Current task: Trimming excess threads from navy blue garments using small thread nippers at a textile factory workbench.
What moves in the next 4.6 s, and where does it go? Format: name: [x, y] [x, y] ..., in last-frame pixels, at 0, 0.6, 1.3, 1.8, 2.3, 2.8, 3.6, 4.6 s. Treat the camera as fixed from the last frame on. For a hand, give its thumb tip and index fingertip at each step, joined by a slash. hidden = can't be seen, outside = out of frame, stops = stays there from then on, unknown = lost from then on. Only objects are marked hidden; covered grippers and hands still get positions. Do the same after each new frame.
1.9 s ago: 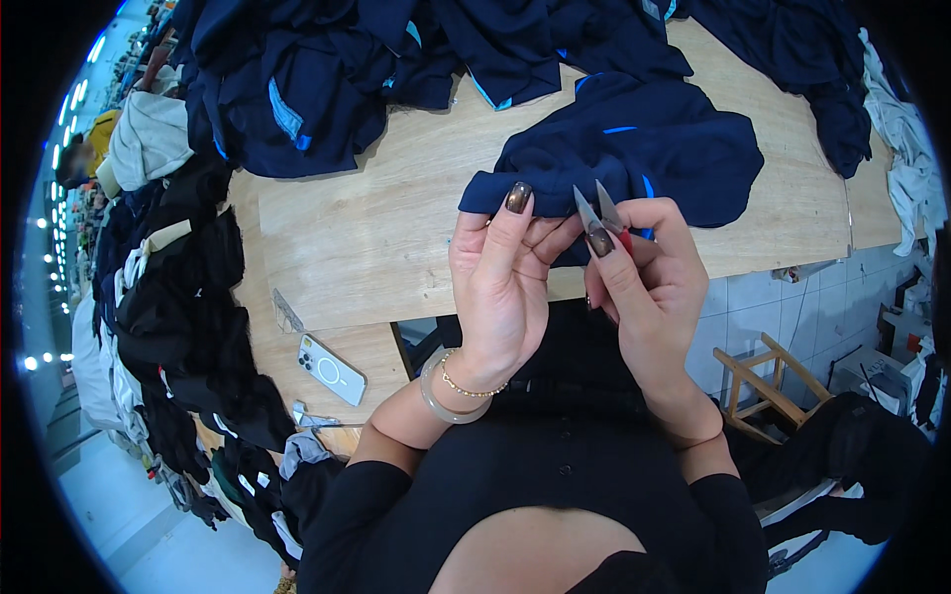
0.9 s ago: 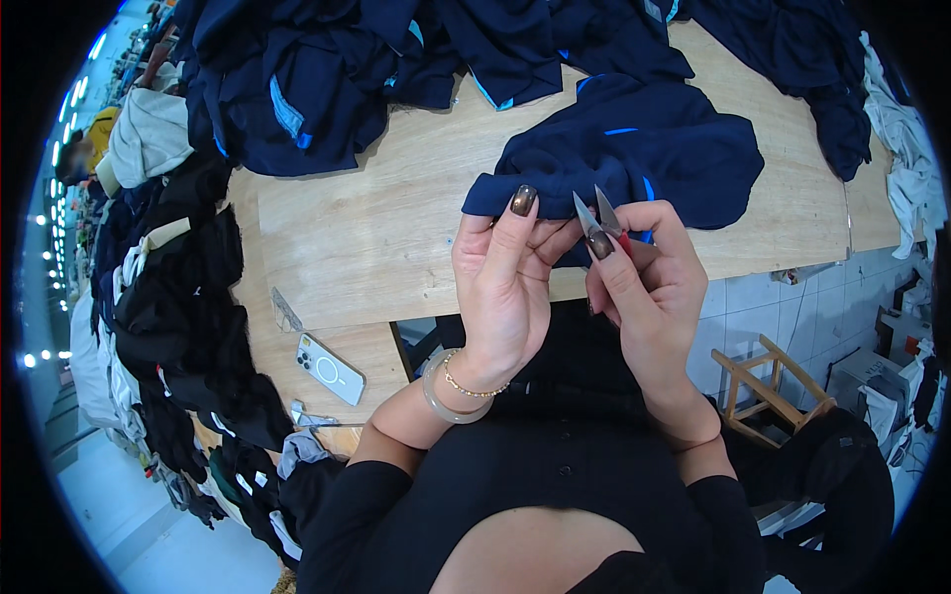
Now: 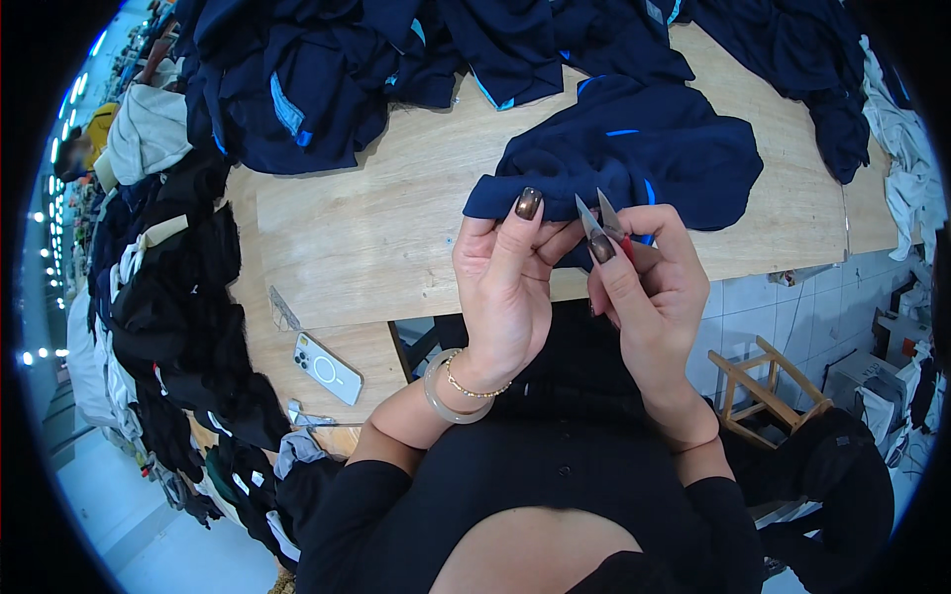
navy garment with bright blue trim: [632, 154] [632, 156] [623, 161] [621, 157] [623, 149] [629, 149] [607, 159] [599, 188]
red-handled thread nippers: [609, 233] [610, 232] [675, 178] [649, 200] [647, 192] [636, 232] [635, 189] [624, 343]
left hand: [517, 208]/[536, 193] [516, 209]/[534, 195] [513, 197]/[533, 181] [522, 198]/[537, 181] [521, 206]/[535, 181] [522, 199]/[549, 181] [511, 185]/[540, 193] [403, 236]/[397, 209]
right hand: [600, 248]/[610, 232] [595, 251]/[604, 233] [682, 195]/[663, 154] [636, 218]/[651, 177] [629, 212]/[647, 168] [591, 233]/[595, 181] [636, 205]/[645, 167] [607, 324]/[616, 303]

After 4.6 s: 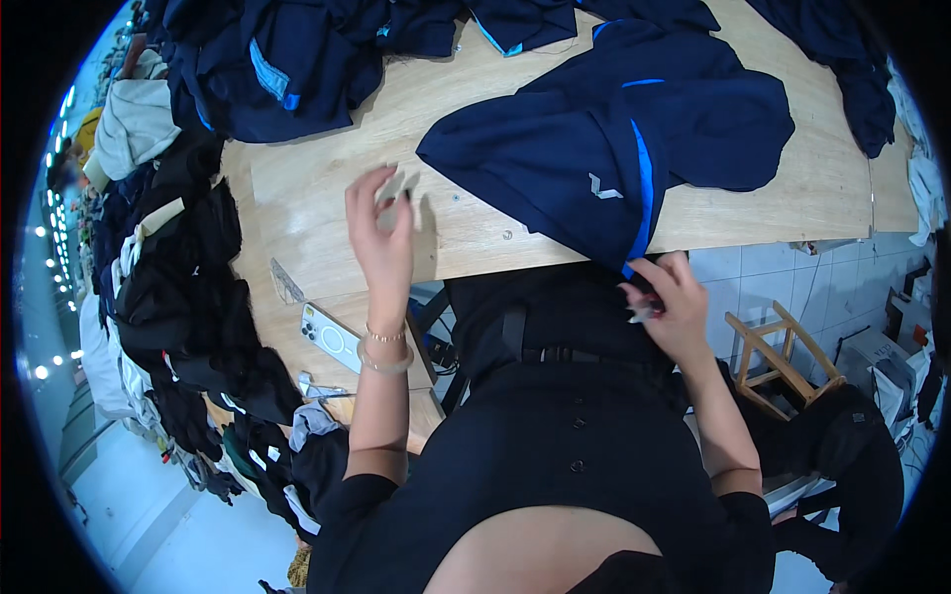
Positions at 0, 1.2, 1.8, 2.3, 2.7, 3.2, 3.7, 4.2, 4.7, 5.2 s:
navy garment with bright blue trim: [617, 141] [648, 144] [668, 145] [678, 136] [678, 135] [681, 131] stops
red-handled thread nippers: [645, 309] [787, 184] [756, 152] [724, 198] [704, 191] [702, 182] [704, 184] [705, 185] [721, 183] [703, 172]
left hand: [404, 198]/[395, 169] [425, 131]/[438, 141] [652, 133]/[656, 142] [627, 124]/[627, 100] [637, 133]/[632, 107] [634, 123]/[628, 93] [636, 121]/[628, 93] [638, 124]/[633, 97] [636, 121]/[636, 99] [646, 138]/[653, 100]
right hand: [627, 288]/[637, 266] [768, 172]/[759, 180] [713, 137]/[697, 130] [702, 207]/[723, 187] [679, 200]/[711, 176] [672, 189]/[707, 170] [675, 192]/[712, 171] [676, 196]/[711, 170] [692, 192]/[725, 168] [683, 200]/[708, 148]

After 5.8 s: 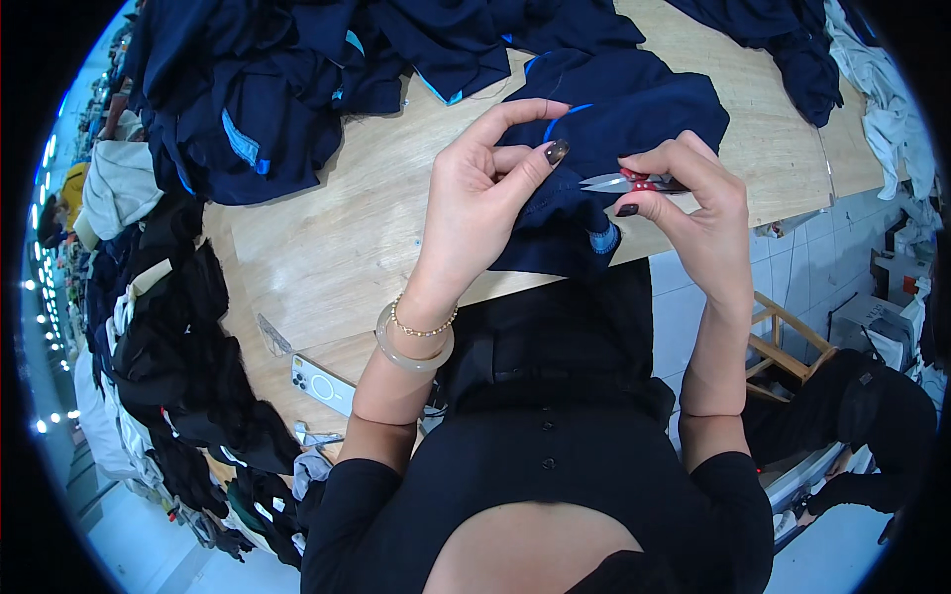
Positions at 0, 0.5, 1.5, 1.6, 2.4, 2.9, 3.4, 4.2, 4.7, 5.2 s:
navy garment with bright blue trim: [602, 146] [603, 148] [605, 146] [606, 146] [607, 145] [601, 146] [598, 147] [598, 147] [566, 162] [567, 161]
red-handled thread nippers: [632, 183] [622, 188] [622, 194] [623, 193] [622, 192] [639, 184] [615, 193] [628, 187] [639, 177] [554, 201]
left hand: [559, 152]/[560, 116] [559, 155]/[562, 119] [566, 164]/[569, 122] [566, 161]/[569, 120] [565, 165]/[566, 124] [556, 153]/[557, 118] [560, 154]/[562, 121] [561, 151]/[563, 119] [459, 157]/[473, 130] [438, 167]/[450, 148]
right hand: [615, 205]/[630, 170] [603, 210]/[623, 179] [602, 215]/[616, 186] [603, 215]/[617, 185] [606, 212]/[624, 188] [617, 202]/[633, 165] [597, 215]/[615, 179] [610, 205]/[633, 171] [601, 190]/[591, 186] [533, 227]/[532, 222]

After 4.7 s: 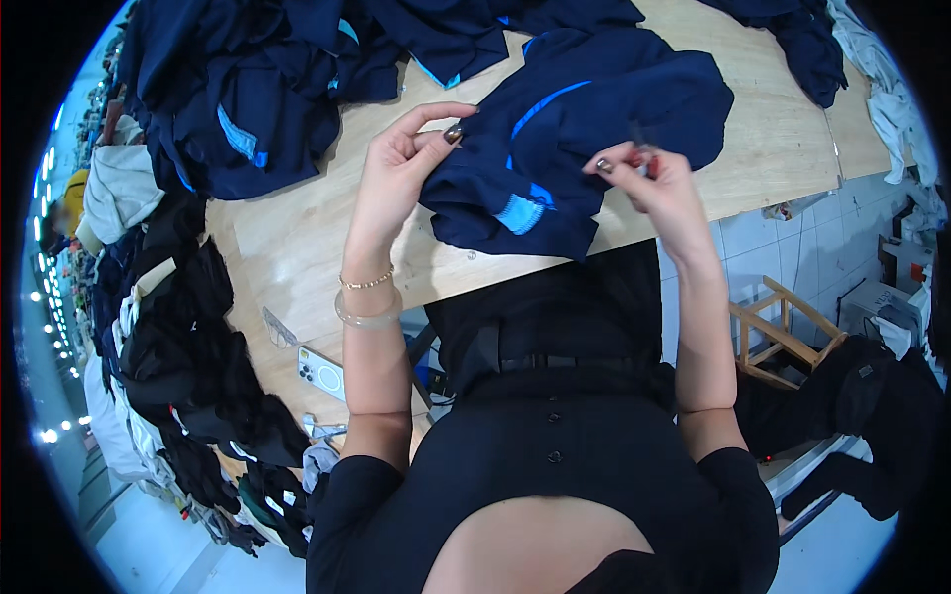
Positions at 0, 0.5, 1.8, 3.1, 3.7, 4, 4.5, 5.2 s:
navy garment with bright blue trim: [568, 141] [570, 141] [578, 127] [589, 111] [590, 110] [595, 108] [588, 119] [577, 128]
red-handled thread nippers: [643, 156] [558, 183] [632, 111] [624, 154] [619, 152] [617, 150] [732, 103] [739, 124]
left hand: [458, 138]/[472, 112] [439, 151]/[450, 131] [539, 173]/[534, 152] [553, 171]/[548, 153] [558, 167]/[555, 153] [560, 170]/[555, 155] [568, 178]/[560, 159] [453, 186]/[447, 167]
right hand: [605, 169]/[595, 165] [537, 209]/[536, 204] [628, 112]/[606, 119] [603, 157]/[621, 141] [599, 159]/[626, 135] [599, 158]/[626, 133] [680, 85]/[665, 106] [704, 124]/[698, 123]

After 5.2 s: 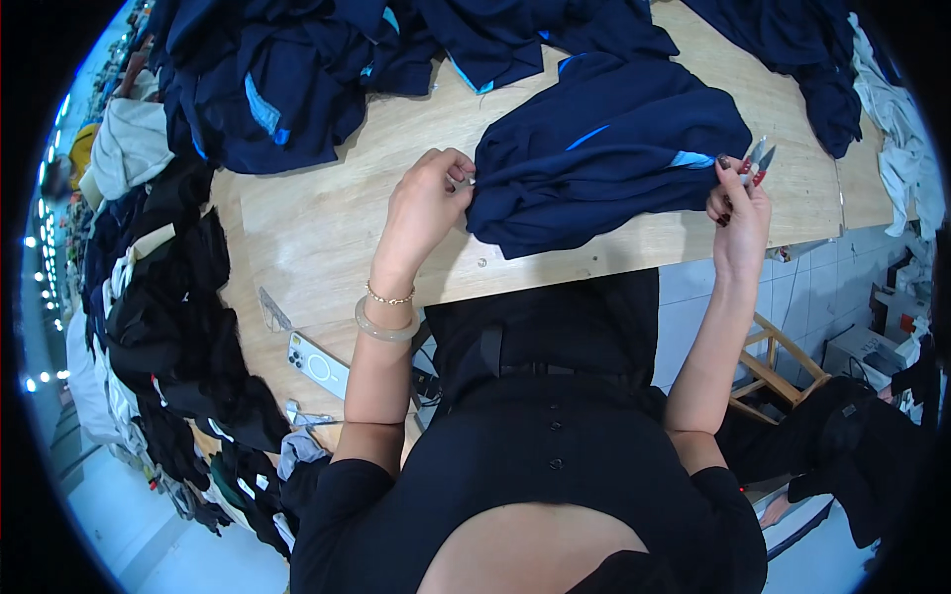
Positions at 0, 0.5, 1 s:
red-handled thread nippers: [755, 168] [756, 166] [721, 157]
left hand: [471, 191]/[468, 171] [439, 171]/[447, 164] [515, 217]/[495, 100]
right hand: [722, 164]/[716, 161] [728, 158]/[719, 161] [681, 155]/[662, 146]

